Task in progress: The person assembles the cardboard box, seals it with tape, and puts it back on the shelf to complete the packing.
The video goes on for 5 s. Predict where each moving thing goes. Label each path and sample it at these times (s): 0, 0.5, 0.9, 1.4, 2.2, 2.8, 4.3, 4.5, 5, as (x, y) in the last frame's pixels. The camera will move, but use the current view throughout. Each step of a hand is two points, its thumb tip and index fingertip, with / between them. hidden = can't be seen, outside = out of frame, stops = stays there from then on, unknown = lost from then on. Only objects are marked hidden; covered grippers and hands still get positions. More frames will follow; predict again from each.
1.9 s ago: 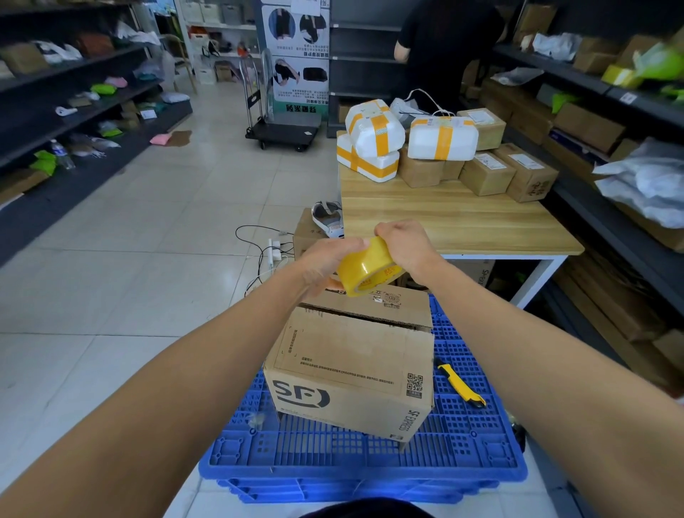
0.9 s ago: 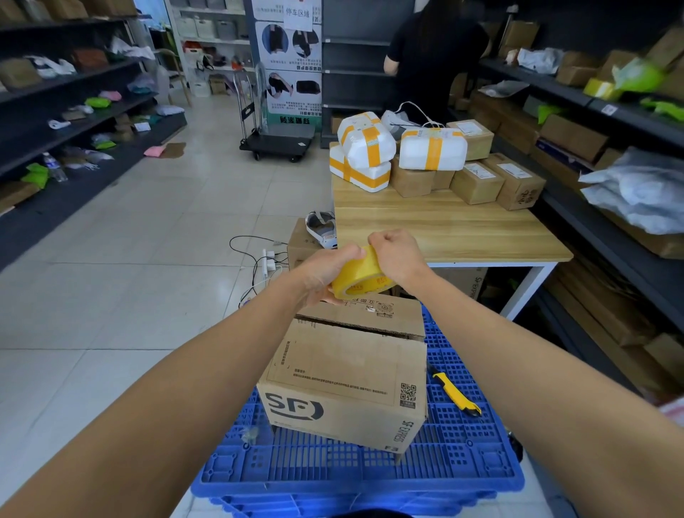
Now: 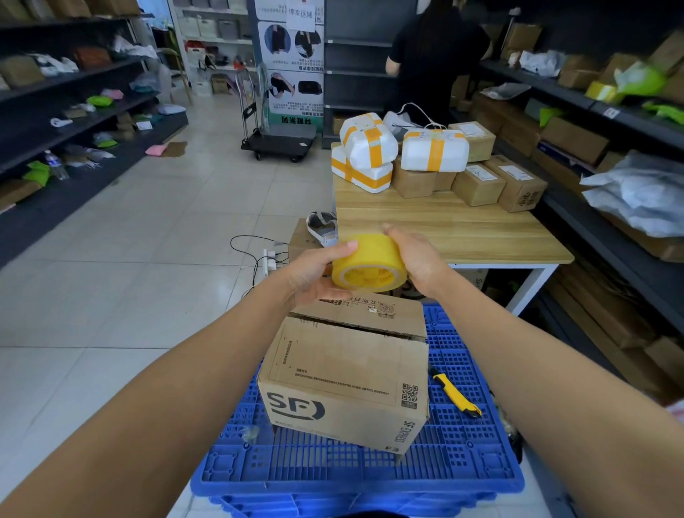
yellowish packing tape roll: (369, 264) (375, 257) (383, 255) (374, 276) (383, 267) (362, 273) (363, 276) (366, 284) (383, 275)
left hand: (359, 246)/(360, 255) (349, 241)/(358, 250) (359, 243)/(370, 241) (378, 253)/(373, 264) (366, 249)/(366, 265) (357, 260)/(355, 261) (365, 248)/(361, 258) (370, 256)/(365, 263) (361, 259)/(365, 267)
right hand: (381, 225)/(375, 244) (386, 217)/(383, 234) (403, 223)/(404, 243) (375, 231)/(378, 255) (393, 234)/(388, 242) (362, 252)/(360, 263) (373, 233)/(379, 255) (359, 233)/(357, 262) (395, 236)/(388, 249)

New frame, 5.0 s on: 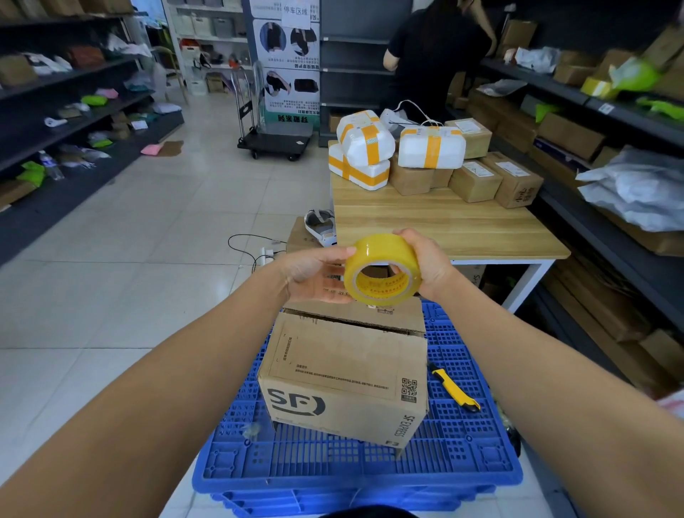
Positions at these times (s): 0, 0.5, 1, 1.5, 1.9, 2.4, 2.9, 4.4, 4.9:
left hand: (360, 255)/(364, 263) (357, 259)/(361, 260) (362, 256)/(362, 256) (359, 259)/(365, 261) (363, 250)/(368, 259) (361, 249)/(367, 257) (366, 247)/(371, 257) (364, 250)/(369, 253) (374, 245)/(376, 249)
right hand: (393, 232)/(386, 244) (373, 235)/(374, 250) (378, 229)/(375, 243) (385, 231)/(381, 240) (383, 230)/(381, 244) (389, 230)/(383, 237) (388, 230)/(384, 238) (396, 229)/(388, 234) (397, 227)/(391, 232)

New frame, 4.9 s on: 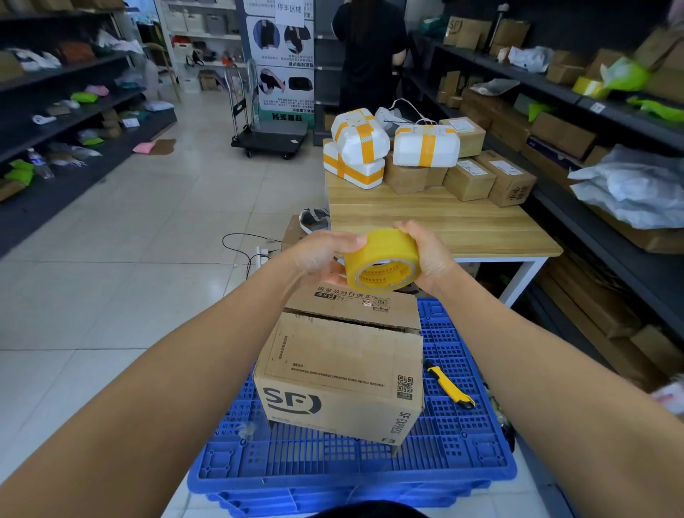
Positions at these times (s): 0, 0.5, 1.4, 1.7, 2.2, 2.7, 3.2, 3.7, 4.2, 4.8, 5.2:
yellowish packing tape roll: (382, 261) (381, 262) (381, 262) (382, 261) (383, 259) (385, 261) (384, 262) (383, 266) (378, 272) (381, 273) (385, 283)
left hand: (369, 242)/(371, 247) (362, 249)/(370, 249) (360, 245)/(370, 246) (358, 242)/(366, 245) (353, 244)/(367, 242) (363, 246)/(373, 241) (359, 249)/(371, 244) (351, 268)/(369, 246) (365, 250)/(371, 252) (352, 246)/(367, 239) (359, 250)/(360, 259)
right hand: (392, 224)/(386, 229) (391, 226)/(385, 230) (392, 226)/(387, 232) (392, 224)/(386, 228) (394, 224)/(388, 227) (396, 226)/(389, 230) (396, 228)/(389, 231) (394, 231)/(390, 237) (390, 238)/(389, 246) (391, 243)/(397, 258) (393, 254)/(402, 268)

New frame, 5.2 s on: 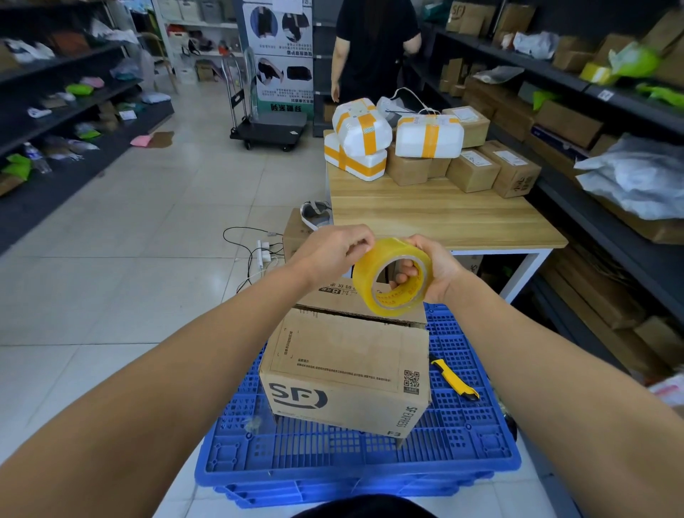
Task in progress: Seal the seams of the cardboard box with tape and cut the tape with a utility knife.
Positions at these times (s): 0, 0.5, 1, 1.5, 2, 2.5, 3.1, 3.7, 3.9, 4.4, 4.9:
yellowish packing tape roll: (392, 278) (398, 280) (396, 283) (386, 285) (381, 285) (384, 287) (368, 272) (346, 282) (354, 282) (345, 289) (337, 304)
left hand: (366, 245)/(367, 254) (370, 245)/(383, 238) (367, 252)/(374, 251) (355, 246)/(360, 253) (351, 249)/(353, 258) (356, 254)/(357, 265) (336, 246)/(335, 253) (309, 261)/(315, 271) (313, 257)/(318, 262) (294, 255)/(284, 265) (265, 281)/(264, 290)
right hand: (399, 249)/(410, 263) (402, 245)/(414, 261) (399, 258)/(408, 265) (390, 260)/(396, 265) (386, 260)/(390, 266) (392, 268)/(394, 272) (366, 260)/(364, 256) (337, 292)/(346, 289) (338, 287)/(357, 284) (321, 262)/(352, 271) (302, 285)/(330, 286)

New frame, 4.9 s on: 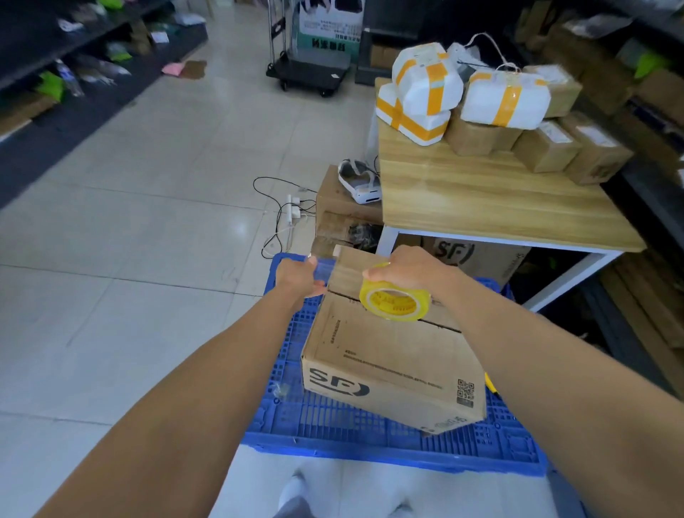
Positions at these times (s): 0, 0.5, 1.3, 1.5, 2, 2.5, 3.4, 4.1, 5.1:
yellowish packing tape roll: (394, 296) (379, 298) (373, 297) (374, 298) (379, 296) (432, 307) (537, 344) (518, 356) (498, 352)
SF Express cardboard box: (395, 344) (395, 344) (395, 344) (395, 344) (397, 342) (396, 340) (396, 343) (395, 340) (383, 332)
left hand: (316, 258)/(312, 266) (304, 273)/(312, 283) (312, 310)/(307, 308) (338, 285)/(339, 278) (338, 305)/(340, 274) (333, 303)/(339, 276) (331, 303)/(336, 278) (333, 301)/(338, 277) (463, 328)/(421, 296)
right hand: (361, 272)/(390, 277) (345, 276)/(365, 274) (346, 274)/(358, 276) (343, 279)/(360, 278) (344, 266)/(376, 271) (398, 278)/(428, 293) (488, 325)/(521, 327) (476, 339)/(503, 327) (489, 347)/(483, 343)

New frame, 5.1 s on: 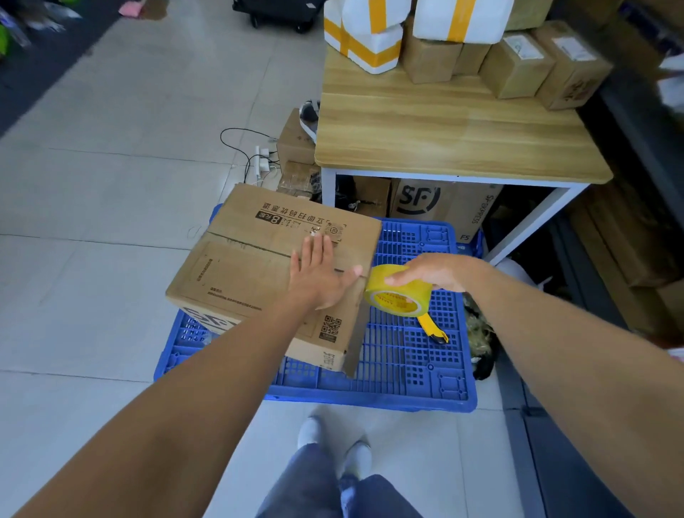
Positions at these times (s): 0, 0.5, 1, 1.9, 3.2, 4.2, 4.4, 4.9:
yellowish packing tape roll: (399, 290) (413, 309) (400, 313) (411, 329) (368, 326) (378, 327) stops
SF Express cardboard box: (280, 274) (281, 276) (291, 283) (295, 276) stops
yellow and black utility knife: (431, 326) (431, 326) (431, 326) (431, 326) (427, 319) (403, 277) (398, 271) (389, 272)
left hand: (359, 266)/(323, 234) (371, 270)/(317, 228) (367, 284)/(304, 254) (349, 284)/(315, 260) (360, 302)/(345, 306) (363, 302)/(359, 305) (358, 305)/(355, 309) (362, 301)/(354, 307)
right hand: (381, 284)/(392, 283) (383, 288)/(414, 290) (374, 306)/(390, 306) (388, 323)/(401, 319) (415, 318)/(422, 299) (410, 277)/(398, 275) (407, 271)/(396, 269) (395, 271)/(382, 269)

